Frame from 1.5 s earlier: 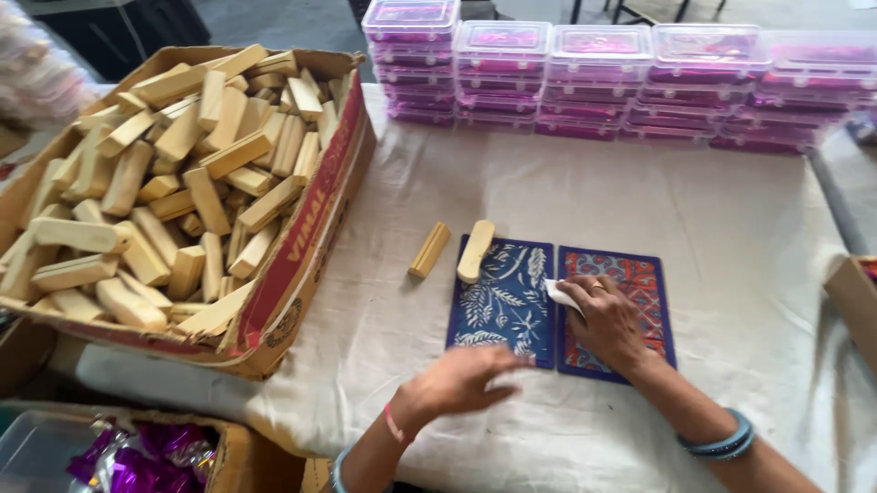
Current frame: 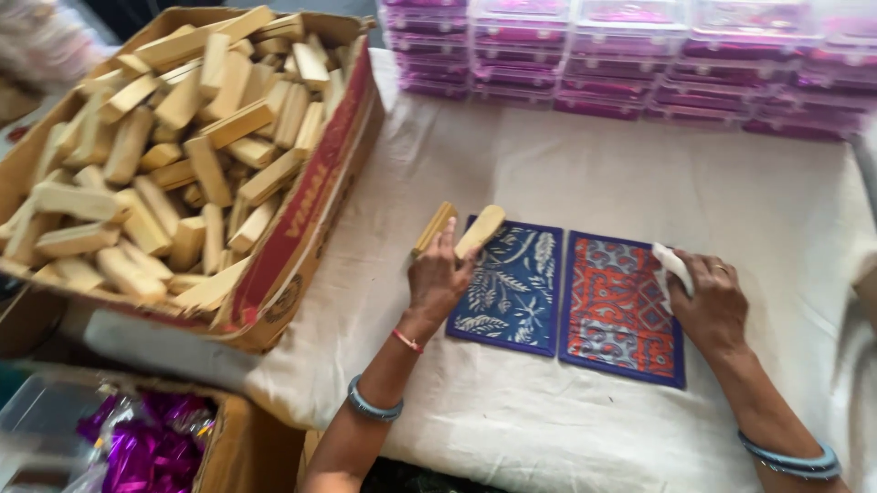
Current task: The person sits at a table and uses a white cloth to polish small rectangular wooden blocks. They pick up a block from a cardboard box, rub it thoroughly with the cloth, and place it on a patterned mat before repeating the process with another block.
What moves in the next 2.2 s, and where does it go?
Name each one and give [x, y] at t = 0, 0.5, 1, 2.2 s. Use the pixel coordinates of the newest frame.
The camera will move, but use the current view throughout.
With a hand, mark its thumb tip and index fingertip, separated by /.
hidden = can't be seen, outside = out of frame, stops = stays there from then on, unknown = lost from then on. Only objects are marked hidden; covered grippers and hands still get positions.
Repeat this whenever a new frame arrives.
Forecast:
white cloth: [673, 267] [687, 265] [702, 264] [691, 261]
left hand: [479, 251]/[451, 219] [493, 255]/[504, 228] [505, 255]/[487, 226] [120, 456]/[110, 462]
right hand: [672, 275]/[679, 251] [682, 275]/[697, 250] [692, 273]/[718, 259] [698, 287]/[705, 274]

